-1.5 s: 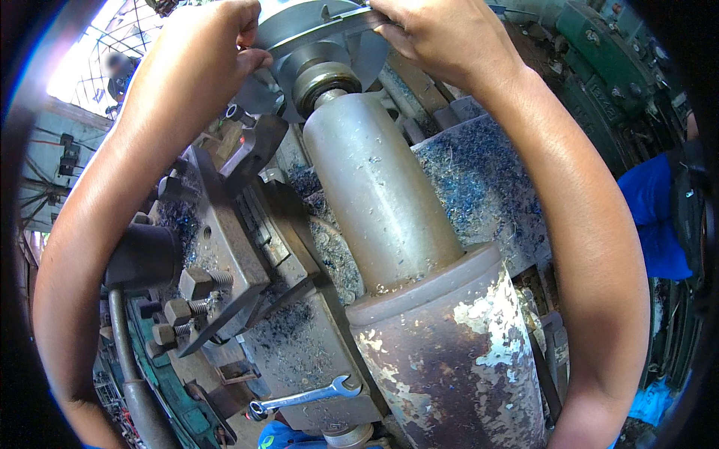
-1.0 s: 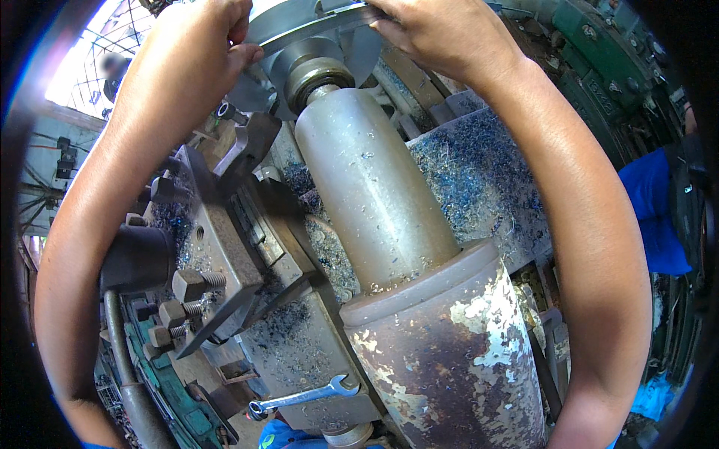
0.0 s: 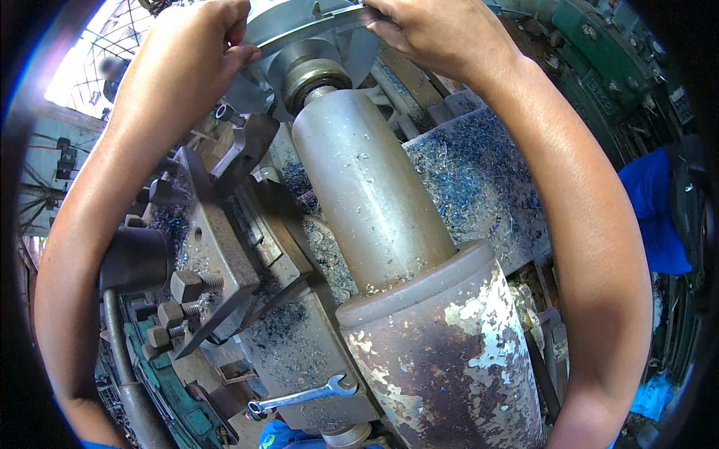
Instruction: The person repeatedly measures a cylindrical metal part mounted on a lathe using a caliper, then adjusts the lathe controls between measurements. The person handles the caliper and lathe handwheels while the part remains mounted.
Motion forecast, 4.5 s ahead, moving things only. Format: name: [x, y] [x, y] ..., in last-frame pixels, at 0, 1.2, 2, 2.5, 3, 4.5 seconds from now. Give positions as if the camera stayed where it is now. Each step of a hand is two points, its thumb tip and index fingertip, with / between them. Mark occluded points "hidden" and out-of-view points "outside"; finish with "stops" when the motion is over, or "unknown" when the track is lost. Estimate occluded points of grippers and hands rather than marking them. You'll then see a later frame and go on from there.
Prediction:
steel vernier caliper: [310, 30] [313, 32] outside outside hidden outside
left hand: [242, 49]/[219, 44] [251, 44]/[225, 43] [234, 6]/[213, 7] unknown
right hand: [376, 10]/[386, 9] [377, 19]/[390, 13] outside unknown

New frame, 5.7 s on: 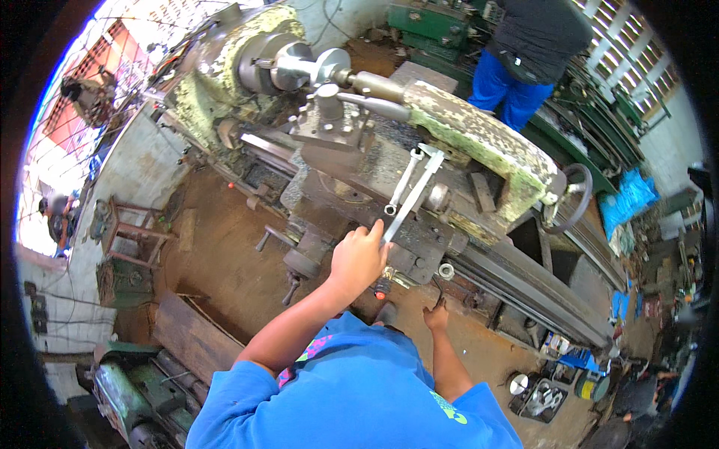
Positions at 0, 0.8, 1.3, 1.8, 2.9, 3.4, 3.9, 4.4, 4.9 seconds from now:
cross-slide dial with crank: [301, 264] [301, 264] [304, 263] [306, 263] [310, 273] stops
feed lever with black knob: hidden [376, 290] [376, 290] [376, 290] [376, 290] [376, 290] [376, 290] [388, 305] [382, 303]
left hand: [386, 245]/[377, 223] [295, 229]/[271, 234] [286, 237]/[282, 241] [281, 236]/[283, 241] stops
right hand: [424, 309]/[445, 299] [365, 315]/[371, 318] [301, 272]/[343, 275] [296, 271]/[338, 270] [298, 273]/[334, 271] [299, 274]/[335, 272] [342, 283]/[355, 285] [395, 304]/[387, 305] [390, 299]/[382, 300]

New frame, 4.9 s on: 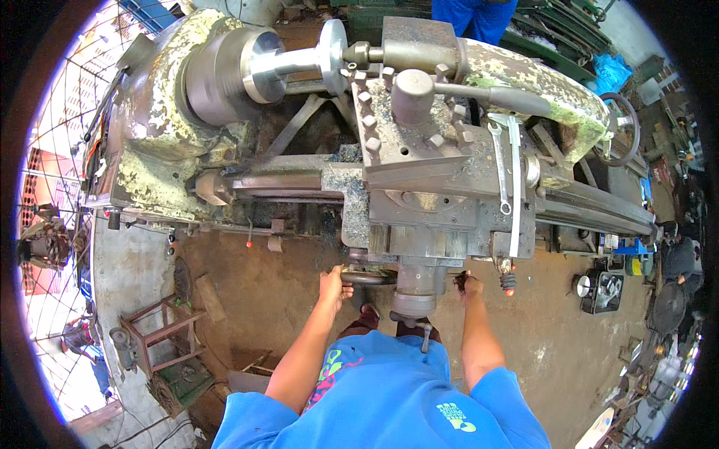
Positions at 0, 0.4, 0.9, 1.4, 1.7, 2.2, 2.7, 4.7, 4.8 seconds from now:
right hand: [467, 271]/[460, 275] [458, 275]/[463, 274] [453, 275]/[464, 273] [453, 275]/[466, 271] [453, 275]/[467, 270] [456, 275]/[465, 274] [468, 270]/[464, 272] [478, 268]/[468, 271] [478, 268]/[468, 271]

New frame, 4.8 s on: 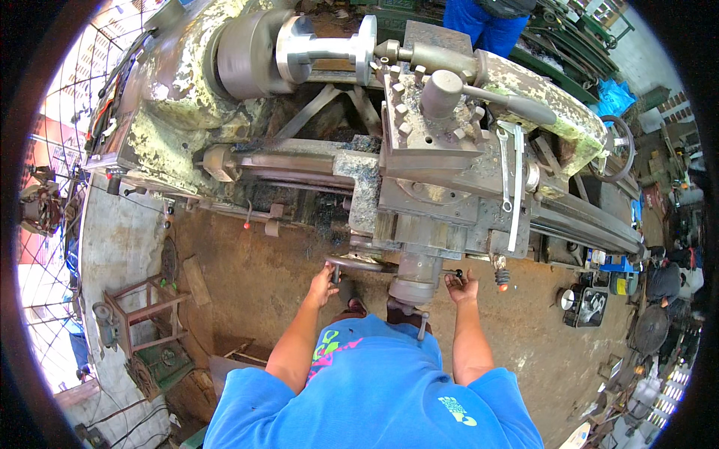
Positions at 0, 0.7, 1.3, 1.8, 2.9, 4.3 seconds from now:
steel vernier caliper: [517, 185] [517, 185] [517, 185] [517, 185] [571, 200] outside
left hand: [327, 262]/[335, 267] [320, 253]/[335, 263] [358, 264]/[339, 268] [356, 280]/[342, 270] [554, 256]/[551, 267] outside
right hand: [470, 269]/[459, 271] [479, 271]/[464, 271] [471, 316]/[464, 320] [487, 263]/[483, 267] [546, 244]/[541, 244] outside

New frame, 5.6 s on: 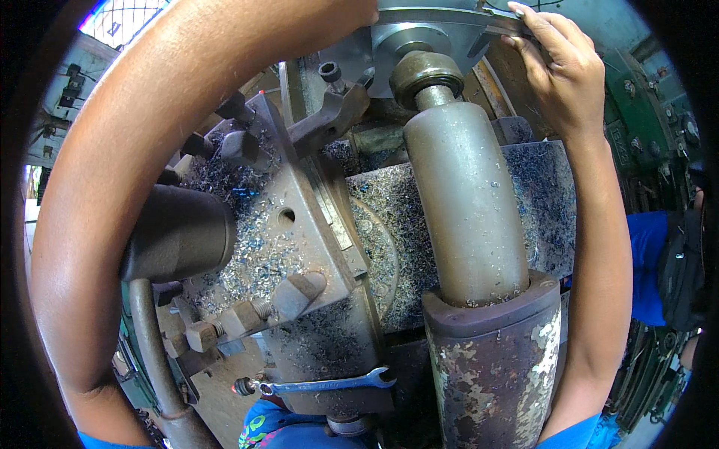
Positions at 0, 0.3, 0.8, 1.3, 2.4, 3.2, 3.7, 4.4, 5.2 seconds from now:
steel vernier caliper: [438, 17] [434, 16] [392, 8] [361, 4] [358, 2] [373, 1] outside stops
left hand: outside outside [357, 4]/outside [336, 5]/outside [342, 6]/outside stops
right hand: [524, 41]/[521, 12] [519, 39]/[517, 8] [506, 36]/[508, 13] [500, 32]/[506, 26] [506, 29]/[509, 26] [498, 31]/[499, 16] [505, 31]/[508, 28] [504, 34]/[510, 27] [496, 33]/[506, 29]

